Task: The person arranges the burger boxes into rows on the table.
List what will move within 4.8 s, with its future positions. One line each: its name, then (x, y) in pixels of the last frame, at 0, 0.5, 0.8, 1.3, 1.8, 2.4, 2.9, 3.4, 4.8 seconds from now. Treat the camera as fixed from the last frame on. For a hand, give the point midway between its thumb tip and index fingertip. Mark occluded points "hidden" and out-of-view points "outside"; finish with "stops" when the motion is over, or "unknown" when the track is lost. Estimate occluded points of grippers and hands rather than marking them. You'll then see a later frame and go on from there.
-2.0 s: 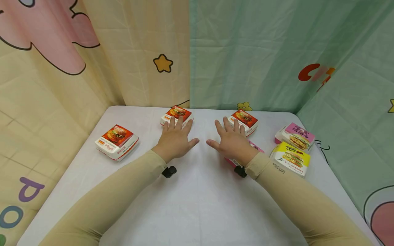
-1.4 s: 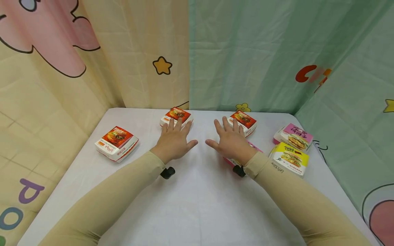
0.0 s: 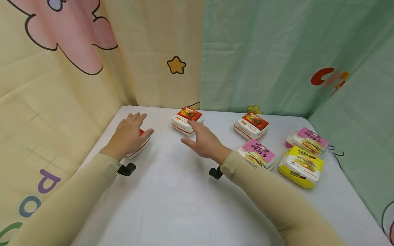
red and white burger box: (134, 142) (134, 142) (134, 142) (134, 142) (134, 143) (135, 142) (136, 142) (142, 141) (167, 149)
left hand: (147, 123) (120, 128) (119, 132) (124, 136) (126, 137) (125, 136) (126, 136) (131, 136) (156, 145)
right hand: (183, 131) (162, 135) (151, 136) (143, 139) (141, 140) (141, 140) (143, 139) (149, 137) (173, 144)

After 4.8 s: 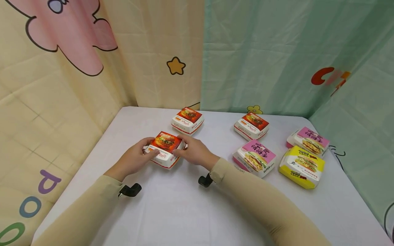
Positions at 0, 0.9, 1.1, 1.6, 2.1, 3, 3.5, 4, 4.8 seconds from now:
red and white burger box: (166, 149) (172, 152) (173, 152) stops
left hand: (155, 146) (163, 149) (164, 149) (165, 149) stops
right hand: (173, 145) (179, 147) stops

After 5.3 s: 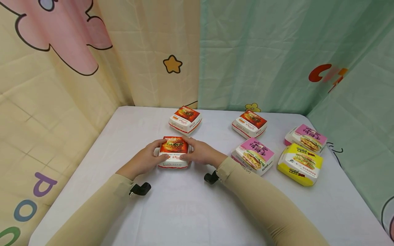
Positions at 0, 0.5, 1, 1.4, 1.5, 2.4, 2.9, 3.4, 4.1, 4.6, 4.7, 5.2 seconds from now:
left hand: (166, 149) (165, 148) (166, 149) (165, 149) (164, 147) (160, 124) (165, 119) (171, 120) (172, 121) stops
right hand: (179, 147) (178, 147) (179, 148) (179, 147) (180, 144) (190, 123) stops

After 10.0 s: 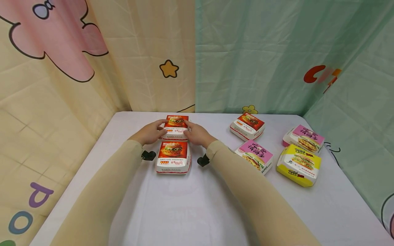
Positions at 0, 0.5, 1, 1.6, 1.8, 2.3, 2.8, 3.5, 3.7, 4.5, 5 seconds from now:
left hand: (166, 126) (166, 126) (166, 126) (165, 123) (164, 120) (176, 116) (208, 127) (239, 147) (242, 149) stops
right hand: (182, 126) (182, 126) (182, 125) (185, 123) (186, 121) (196, 118) (231, 125) (256, 146) (257, 149) (257, 153) (256, 153)

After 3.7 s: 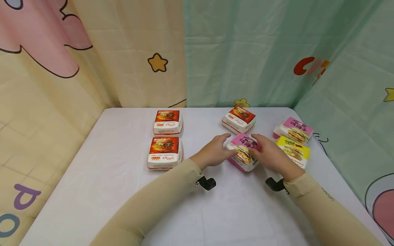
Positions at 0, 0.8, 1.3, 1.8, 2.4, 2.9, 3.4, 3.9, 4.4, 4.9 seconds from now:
pink burger box: (244, 152) (243, 152) (243, 152) (233, 148) (223, 146) (222, 144) (218, 139) (214, 133) (210, 129) (208, 128)
left hand: (234, 143) (235, 146) (234, 146) (225, 143) (214, 141) (212, 140) (208, 135) (204, 131) (200, 128) (197, 127)
right hand: (248, 143) (249, 147) (247, 147) (238, 143) (227, 142) (226, 146) (224, 142) (220, 135) (217, 131) (214, 129)

